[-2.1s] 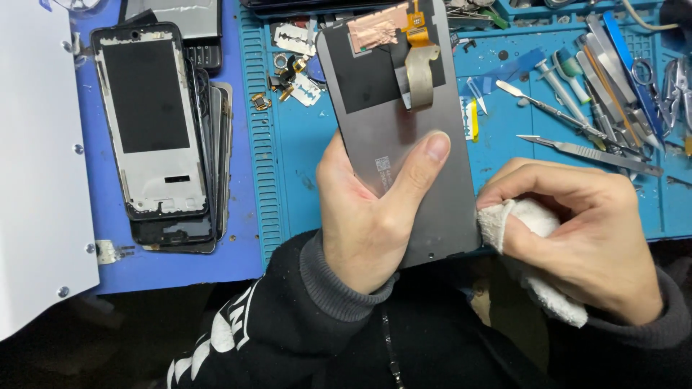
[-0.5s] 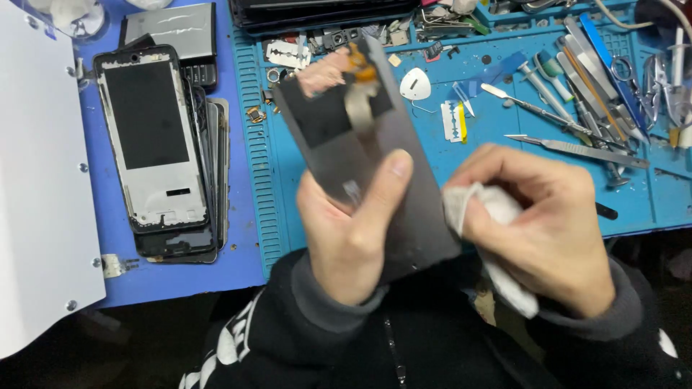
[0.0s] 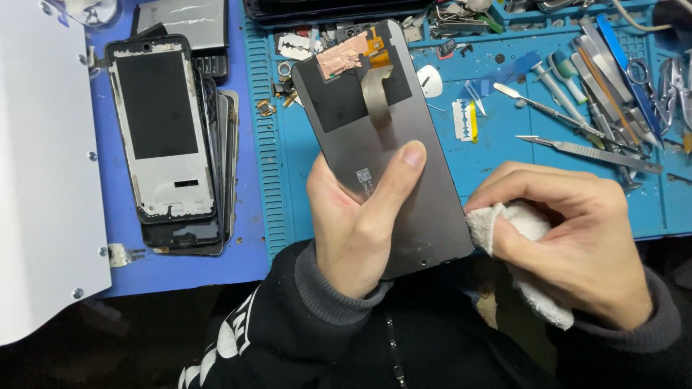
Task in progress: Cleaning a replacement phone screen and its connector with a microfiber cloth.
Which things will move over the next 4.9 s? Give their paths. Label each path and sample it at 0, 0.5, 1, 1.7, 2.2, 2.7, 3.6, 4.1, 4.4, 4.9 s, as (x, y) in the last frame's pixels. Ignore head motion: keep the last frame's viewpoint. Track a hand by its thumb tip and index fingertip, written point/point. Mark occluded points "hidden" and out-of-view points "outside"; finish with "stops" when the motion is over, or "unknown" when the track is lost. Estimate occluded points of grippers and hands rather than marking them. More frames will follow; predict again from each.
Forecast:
replacement phone screen with flex cable: (385, 151) (377, 148) (384, 154) (398, 160) (403, 165) (396, 161) (405, 173) (423, 194) (426, 195) (446, 217)
white microfiber cloth: (522, 240) (506, 235) (534, 240) (524, 224) (512, 223) (536, 246) (513, 230) (504, 207) (508, 207) (522, 170)
left hand: (412, 159)/(402, 133) (416, 156)/(405, 139) (413, 156)/(404, 134) (436, 175)/(427, 144) (440, 181)/(429, 152) (411, 159)/(406, 137) (439, 184)/(436, 164) (454, 208)/(448, 179) (456, 210)/(450, 182) (476, 232)/(474, 196)
right hand: (492, 236)/(473, 217) (484, 219)/(471, 207) (504, 199)/(500, 187) (496, 208)/(478, 197) (486, 215)/(488, 201) (509, 200)/(503, 189) (487, 202)/(481, 190) (488, 161)/(484, 151) (491, 158)/(490, 147) (520, 115)/(511, 108)

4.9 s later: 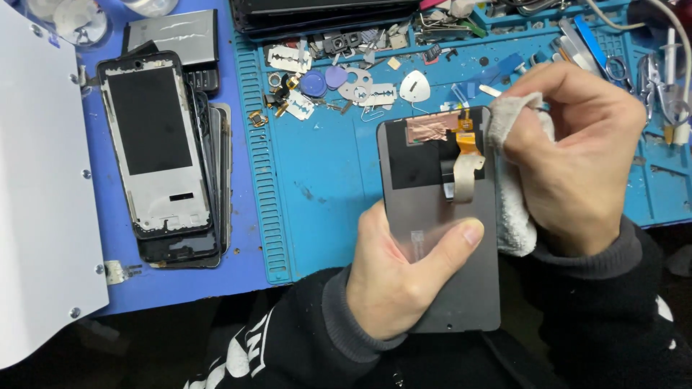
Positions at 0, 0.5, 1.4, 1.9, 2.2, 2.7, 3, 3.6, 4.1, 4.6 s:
replacement phone screen with flex cable: (440, 220) (417, 202) (440, 221) (439, 221) (428, 218) (429, 220) (447, 225) (438, 329) (432, 344) (431, 356)
white microfiber cloth: (514, 173) (501, 227) (537, 211) (525, 204) (556, 204) (557, 228) (541, 226) (526, 305) (514, 332) (511, 330)
left hand: (470, 235)/(467, 199) (447, 212)/(444, 186) (468, 238)/(468, 202) (466, 236)/(467, 203) (454, 229)/(450, 204) (457, 231)/(459, 205) (474, 248)/(474, 215) (440, 253)/(470, 233) (419, 264)/(419, 279) (422, 281)/(404, 308)
right hand: (509, 118)/(501, 112) (481, 185)/(477, 180) (516, 150)/(500, 140) (524, 156)/(511, 148) (554, 137)/(553, 146) (524, 192)/(518, 162) (528, 168)/(514, 151) (505, 281)/(488, 271) (497, 322)/(482, 314) (496, 306)/(485, 296)

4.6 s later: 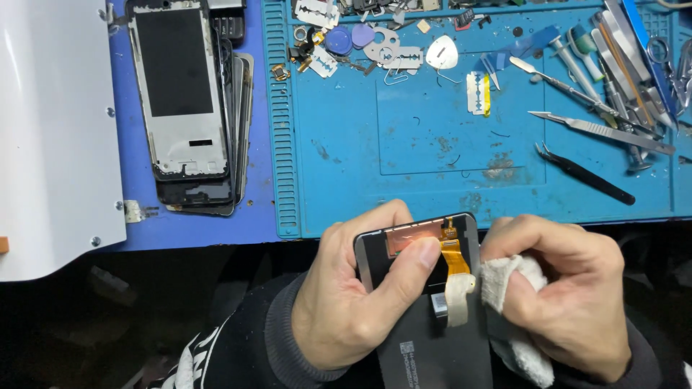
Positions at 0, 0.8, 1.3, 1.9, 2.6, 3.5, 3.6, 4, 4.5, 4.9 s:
replacement phone screen with flex cable: (430, 326) (439, 364) (439, 364) (442, 358) (441, 350) (442, 343) (442, 342) (437, 328) (458, 341) (465, 353)
white microfiber cloth: (514, 311) (569, 226) (551, 220) (556, 222) (571, 231) (545, 223) (551, 217) (580, 226) (565, 218) (560, 212)
left hand: (428, 251)/(406, 277) (465, 295)/(445, 307) (470, 297)/(427, 330) (465, 291)/(463, 298) (458, 279)/(475, 275) (457, 268)/(458, 281) (459, 266)/(453, 283) (442, 253)/(463, 262) (476, 267)/(471, 287) (489, 287)/(502, 295)
right hand: (502, 286)/(491, 275) (544, 250)/(536, 254) (527, 247)/(527, 260) (535, 242)/(530, 251) (549, 239)/(523, 245) (512, 252)/(527, 235) (518, 236)/(529, 232) (545, 225)/(514, 216) (536, 225)/(513, 230) (502, 227)/(488, 234)

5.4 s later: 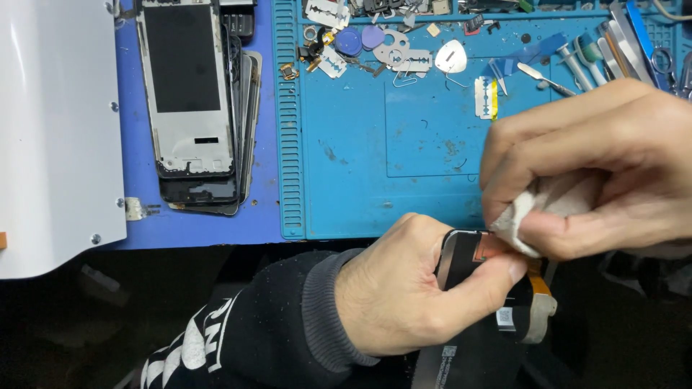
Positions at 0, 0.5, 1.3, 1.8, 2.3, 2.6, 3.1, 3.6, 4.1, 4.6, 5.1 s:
replacement phone screen with flex cable: (479, 340) (475, 336) (476, 334) (475, 333) (476, 333) (476, 334) (469, 330) (467, 322) (470, 326) (476, 328) (465, 315)
white microfiber cloth: (551, 203) (532, 197) (519, 194) (515, 192) (512, 189) (500, 190) (543, 182) (538, 190) (484, 188) (480, 184) (592, 132)
left hand: (508, 275)/(497, 301) (503, 269)/(484, 293) (501, 271)/(476, 300) (500, 267)/(482, 296) (502, 267)/(479, 297) (501, 266)/(493, 283) (491, 260)/(479, 294) (485, 246)/(468, 282) (492, 256)/(496, 265) (499, 258)/(513, 252) (484, 239)/(510, 236)
right hand: (526, 230)/(520, 234) (508, 226)/(502, 227) (497, 223)/(493, 221) (491, 220)/(483, 220) (488, 223)/(485, 222) (478, 216)/(472, 220) (525, 205)/(513, 205) (516, 214)/(505, 219) (465, 209)/(456, 215) (454, 211)/(452, 221) (534, 120)/(528, 115)

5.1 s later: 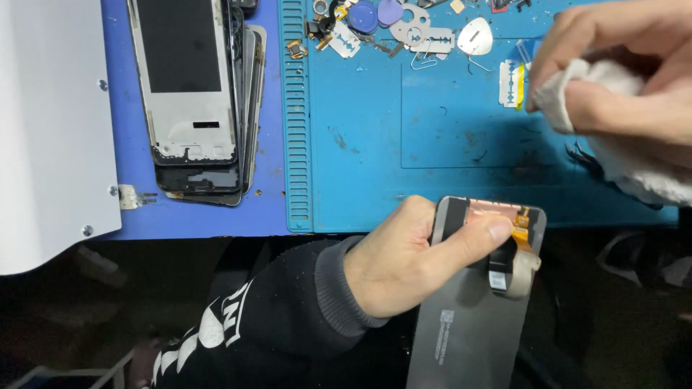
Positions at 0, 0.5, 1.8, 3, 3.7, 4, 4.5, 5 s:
replacement phone screen with flex cable: (475, 308) (494, 311) (471, 231) (488, 234) (469, 225) (466, 215) (464, 210) (478, 236)
white microfiber cloth: (616, 119) (624, 258) (587, 232) (551, 166) (559, 185) (557, 178) (546, 195) (582, 259)
left hand: (498, 230)/(524, 227) (516, 236)/(498, 280) (471, 148)/(498, 149) (495, 176)/(503, 179) (475, 151)/(484, 145) (482, 160)/(488, 148) (467, 142)/(476, 121) (460, 142)/(486, 159)
right hand: (554, 106)/(547, 100) (591, 263)/(572, 233) (547, 193)/(530, 194) (541, 122)/(528, 106) (536, 125)/(536, 111) (546, 128)/(530, 110) (533, 156)/(519, 139) (543, 244)/(547, 233)

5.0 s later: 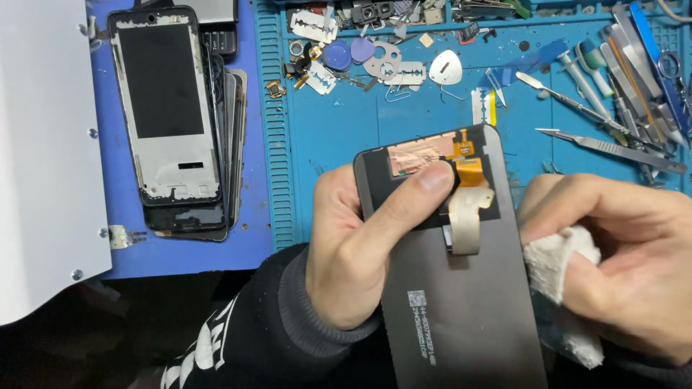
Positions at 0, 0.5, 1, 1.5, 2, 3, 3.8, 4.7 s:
replacement phone screen with flex cable: (452, 268) (448, 263) (444, 265) (445, 259) (446, 259) (433, 241) (414, 220) (387, 191)
white microfiber cloth: (562, 281) (557, 272) (569, 205) (544, 220) (542, 221) (531, 222) (521, 224) (540, 246)
left hand: (430, 180)/(456, 194) (426, 179)/(453, 191) (434, 186)/(457, 204) (450, 197)/(463, 211) (454, 206)/(469, 185) (421, 178)/(433, 167) (386, 157)/(395, 171) (336, 126)/(355, 129)
right hand: (526, 267)/(527, 257) (525, 249)/(521, 240) (568, 146)/(525, 137) (503, 178)/(504, 170) (506, 176)/(511, 174) (483, 199)/(490, 195) (472, 205)/(473, 202) (490, 234)/(488, 231)

